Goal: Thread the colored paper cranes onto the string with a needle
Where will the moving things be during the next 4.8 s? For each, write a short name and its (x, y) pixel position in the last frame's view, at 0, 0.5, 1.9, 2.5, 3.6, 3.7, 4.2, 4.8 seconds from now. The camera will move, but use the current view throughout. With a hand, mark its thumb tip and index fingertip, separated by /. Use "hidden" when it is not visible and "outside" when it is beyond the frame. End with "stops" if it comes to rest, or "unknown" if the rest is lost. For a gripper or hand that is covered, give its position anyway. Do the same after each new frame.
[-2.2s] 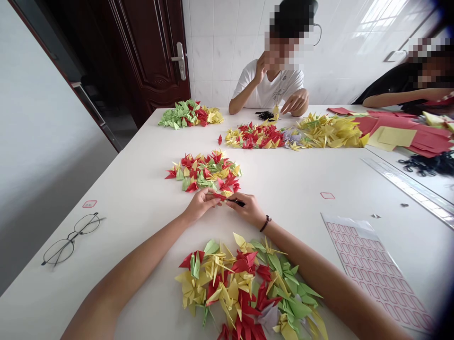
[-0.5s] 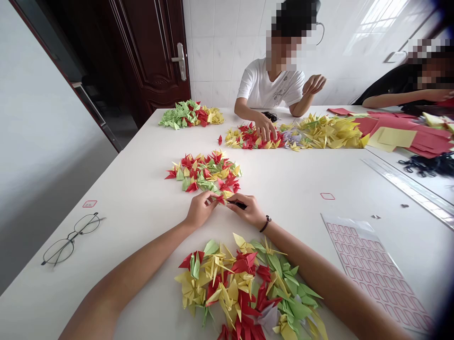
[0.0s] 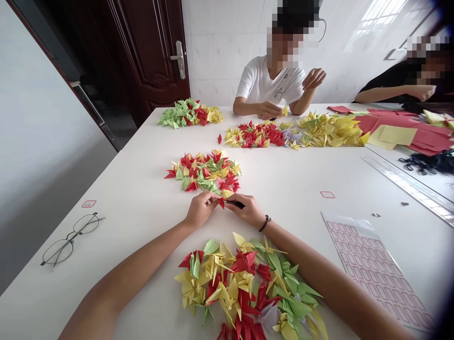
red paper crane: (221, 202) (221, 203) (221, 204) (223, 205) (214, 192) (213, 191) (208, 192) (210, 194)
left hand: (219, 201)/(222, 198) (220, 202)/(222, 199) (219, 202)/(222, 201) (220, 203)/(222, 201) (216, 196)/(214, 199) (216, 195)/(212, 201) (215, 194)/(206, 204) (216, 195)/(205, 206)

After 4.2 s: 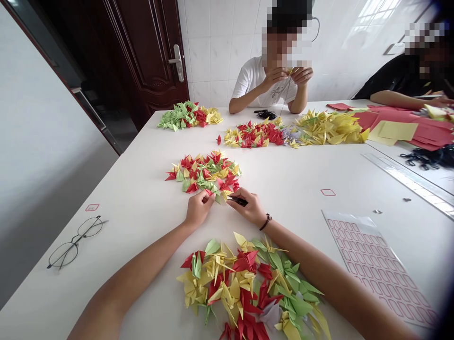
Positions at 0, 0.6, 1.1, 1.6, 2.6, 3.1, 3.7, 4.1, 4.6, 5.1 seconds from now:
yellow paper crane: (242, 242) (242, 242) (242, 242) (241, 242) (240, 224) (228, 199) (225, 198) (226, 202) (223, 199) (223, 197)
red paper crane: (245, 261) (245, 261) (245, 261) (245, 261) (241, 255) (229, 230) stops
left hand: (215, 195)/(206, 205) (217, 196)/(205, 207) (221, 202)/(219, 206) (240, 242)/(238, 233) (230, 217)/(230, 214) (218, 199)/(217, 194) (217, 199)/(216, 193) (224, 212)/(226, 199) (221, 208)/(222, 196) (220, 206)/(215, 200)
right hand: (228, 202)/(232, 199) (228, 202)/(232, 200) (227, 202)/(231, 200) (227, 202)/(231, 200) (228, 200)/(231, 196) (236, 194)/(237, 194) (234, 194)/(236, 197) (231, 198)/(233, 201) (231, 198)/(230, 198) (230, 197)/(235, 191)

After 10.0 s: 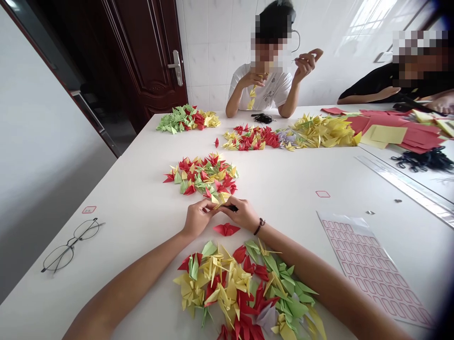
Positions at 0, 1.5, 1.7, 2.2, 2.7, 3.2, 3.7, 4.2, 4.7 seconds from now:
yellow paper crane: (219, 199) (205, 201) (204, 197) stops
red paper crane: (226, 230) (223, 234) (220, 234) (220, 230) (227, 216) (224, 214) (221, 206) stops
black-handled needle tool: (231, 207) (234, 215) (234, 217) (229, 224) (235, 209) (235, 209) (239, 199) (233, 205) (232, 207)
left hand: (221, 208)/(218, 206) (209, 203)/(210, 200) (209, 205)/(211, 204) (209, 206)/(213, 205) (218, 218)/(226, 209) (223, 218)/(225, 215) (220, 212)/(221, 206) (216, 207)/(215, 205) (214, 210)/(218, 206)
right hand: (220, 208)/(226, 210) (221, 224)/(224, 217) (222, 225)/(222, 218) (224, 225)/(216, 223) (228, 208)/(223, 206) (225, 207)/(223, 206) (227, 199)/(232, 192) (224, 208)/(226, 204) (222, 208)/(225, 208)

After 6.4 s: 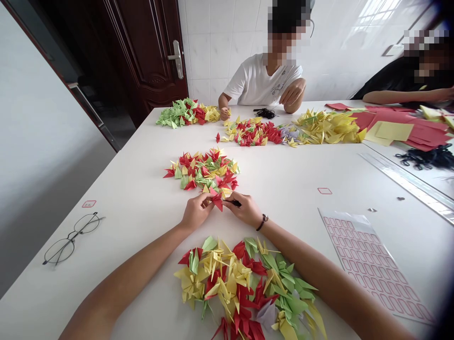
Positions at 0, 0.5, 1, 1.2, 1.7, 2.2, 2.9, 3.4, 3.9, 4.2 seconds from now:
left hand: (214, 203)/(216, 198) (215, 201)/(214, 195) (216, 202)/(215, 197) (218, 202)/(215, 199) (213, 197)/(210, 192) (216, 203)/(204, 199) (217, 204)/(204, 199) (217, 202)/(204, 200) (212, 198)/(205, 196) (212, 199)/(214, 194)

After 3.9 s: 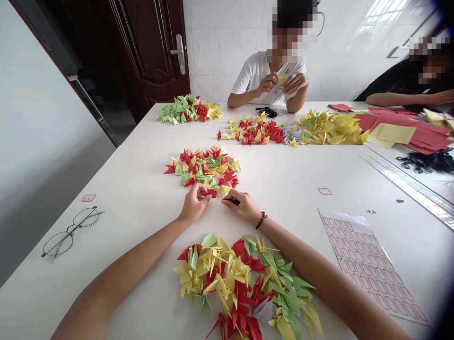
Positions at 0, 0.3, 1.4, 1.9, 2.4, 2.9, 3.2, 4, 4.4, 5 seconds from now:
green paper crane: (209, 241) (209, 241) (209, 241) (209, 241) (210, 243) (207, 241) (208, 241) (202, 223) (196, 208) (200, 205)
left hand: (212, 195)/(205, 193) (213, 196)/(215, 191) (207, 194)/(211, 189) (215, 202)/(216, 200) (211, 243)/(212, 238) (211, 252)/(215, 234) (210, 250)/(211, 237) (207, 227)/(202, 221) (200, 212)/(197, 209) (200, 206)/(203, 202)

